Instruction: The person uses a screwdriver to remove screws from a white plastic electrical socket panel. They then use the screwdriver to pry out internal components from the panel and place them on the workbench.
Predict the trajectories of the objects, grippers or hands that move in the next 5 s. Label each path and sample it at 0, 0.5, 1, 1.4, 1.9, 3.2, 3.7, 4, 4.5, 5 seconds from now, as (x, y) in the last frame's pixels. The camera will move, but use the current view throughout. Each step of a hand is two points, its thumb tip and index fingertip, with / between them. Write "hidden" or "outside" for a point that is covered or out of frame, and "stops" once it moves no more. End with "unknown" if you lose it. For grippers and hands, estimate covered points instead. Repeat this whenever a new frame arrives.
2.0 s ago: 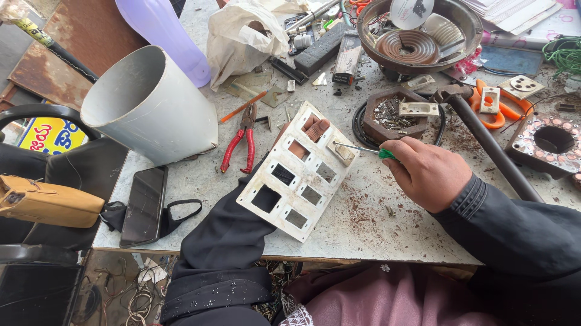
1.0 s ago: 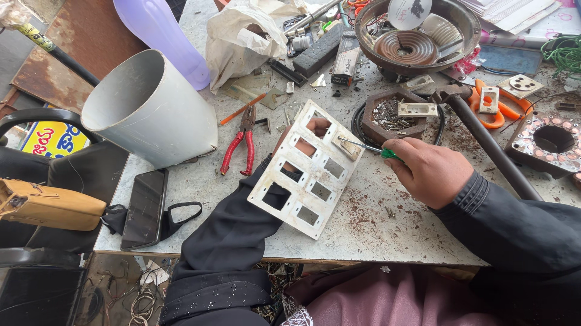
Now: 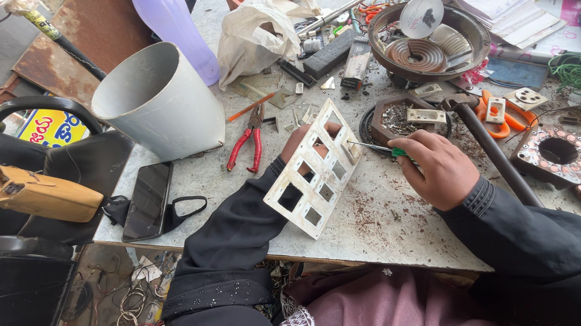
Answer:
white plastic socket panel: (315, 169) (318, 172) (322, 175) (324, 178) (326, 179) (346, 184) (349, 195) (358, 194) stops
green-handled screwdriver: (390, 150) (391, 151) (390, 151) (392, 147) (391, 147) (404, 153) (397, 162) stops
left hand: (340, 146)/(340, 131) (338, 150)/(338, 135) (338, 151)/(337, 138) (337, 151)/(336, 140) (337, 154)/(334, 141) (359, 148)/(356, 137) (366, 165)/(373, 156) (367, 161)/(374, 150) (364, 165)/(371, 152) (368, 160)/(372, 152)
right hand: (401, 160)/(393, 143) (398, 162)/(396, 144) (398, 163)/(393, 147) (400, 155)/(396, 141) (402, 157)/(393, 142) (395, 162)/(398, 149) (389, 171)/(392, 159) (394, 167)/(396, 155) (388, 173)/(393, 156) (390, 172)/(393, 153)

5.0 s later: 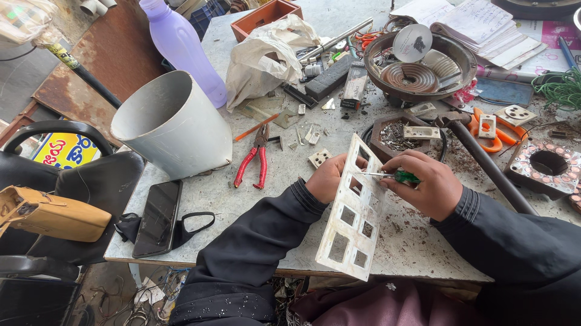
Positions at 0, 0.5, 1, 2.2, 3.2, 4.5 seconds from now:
green-handled screwdriver: (394, 176) (392, 182) (392, 180) (392, 187) stops

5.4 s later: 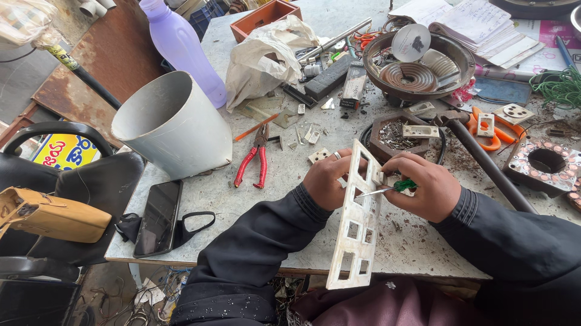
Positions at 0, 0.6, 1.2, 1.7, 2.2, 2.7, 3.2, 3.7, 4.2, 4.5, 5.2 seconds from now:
white plastic socket panel: (357, 214) (359, 212) (349, 208) (349, 205) (340, 197) (342, 198) (345, 206) (340, 156) (325, 161) (323, 159) (330, 160)
green-handled screwdriver: (393, 187) (395, 186) (395, 177) (396, 172) (393, 159) (396, 161) (398, 165) (392, 146) (377, 138) (376, 138) (381, 139)
left hand: (368, 182)/(367, 164) (362, 179)/(368, 164) (360, 174)/(365, 164) (352, 165)/(357, 158) (336, 152)/(340, 145) (337, 155)/(340, 149) (340, 160)/(345, 155) (325, 147)/(325, 141) (312, 143)/(315, 132) (311, 143)/(314, 130) (315, 149)/(317, 131)
right hand: (388, 195)/(385, 171) (388, 193)/(385, 167) (383, 188)/(386, 165) (386, 185)/(387, 159) (396, 175)/(389, 152) (402, 172)/(395, 157) (408, 177)/(395, 161) (412, 160)/(389, 137) (386, 147)/(375, 124) (394, 148)/(378, 128) (388, 149)/(379, 127)

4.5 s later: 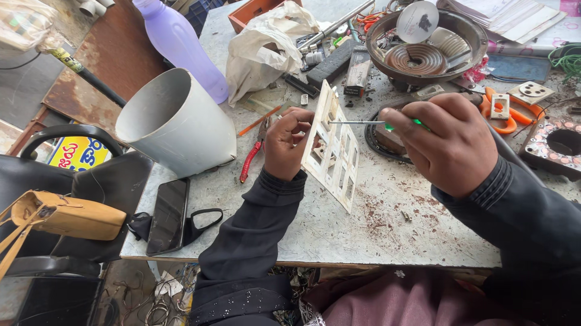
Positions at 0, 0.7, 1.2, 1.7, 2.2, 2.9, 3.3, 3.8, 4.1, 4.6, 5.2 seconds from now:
white plastic socket panel: (330, 148) (336, 149) (337, 151) (338, 152) (338, 152) (340, 155) stops
green-handled screwdriver: (383, 123) (389, 124) (389, 121) (391, 121) (392, 122) (395, 126) (395, 127) stops
left hand: (317, 131)/(319, 118) (321, 138)/(322, 119) (324, 137)/(323, 119) (326, 139)/(325, 120) (325, 139)/(325, 120) (329, 140)/(328, 124) (329, 141)/(329, 124) (329, 142)/(328, 123) (329, 143)/(328, 125) (323, 141)/(329, 125) (321, 144)/(328, 128)
right hand: (403, 133)/(385, 113) (397, 134)/(386, 111) (400, 131)/(394, 106) (398, 130)/(394, 103) (405, 130)/(393, 108) (403, 133)/(395, 115) (408, 134)/(394, 123) (404, 135)/(391, 120) (399, 137)/(393, 109) (409, 141)/(387, 129) (399, 137)/(390, 119)

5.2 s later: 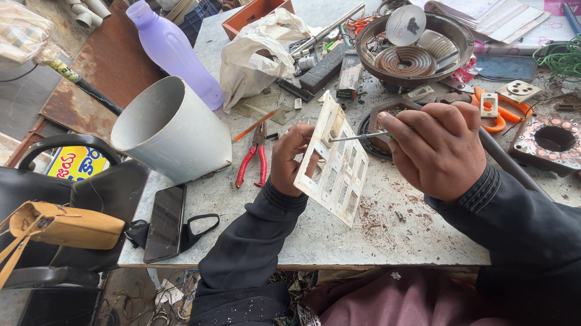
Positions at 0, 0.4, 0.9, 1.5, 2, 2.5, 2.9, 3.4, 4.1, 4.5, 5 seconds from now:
left hand: (314, 148)/(321, 132) (316, 148)/(320, 133) (316, 148)/(319, 134) (315, 148)/(319, 134) (322, 141)/(327, 135) (326, 149)/(325, 135) (324, 144)/(325, 135) stops
right hand: (391, 140)/(380, 122) (395, 146)/(376, 129) (391, 144)/(382, 127) (399, 145)/(382, 133) (405, 145)/(394, 147) (402, 133)/(401, 126) (404, 136)/(401, 127) (401, 136)/(397, 128) (389, 152)/(371, 132) (394, 148)/(378, 130) (404, 143)/(377, 124)

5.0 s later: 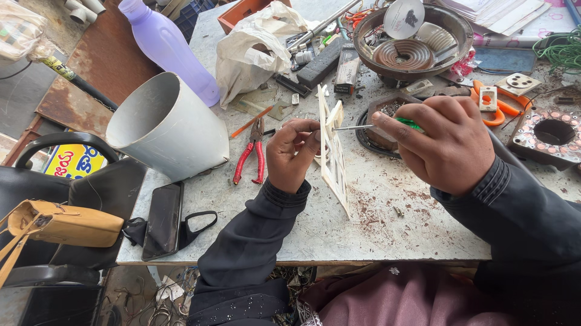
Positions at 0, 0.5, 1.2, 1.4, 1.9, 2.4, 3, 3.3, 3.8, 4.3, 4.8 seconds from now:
right hand: (403, 139)/(375, 119) (399, 136)/(387, 109) (396, 138)/(377, 126) (398, 137)/(383, 126) (395, 142)/(396, 120) (396, 140)/(393, 114) (397, 137)/(391, 117) (395, 140)/(389, 118) (395, 142)/(387, 122) (401, 134)/(391, 124) (396, 133)/(393, 120)

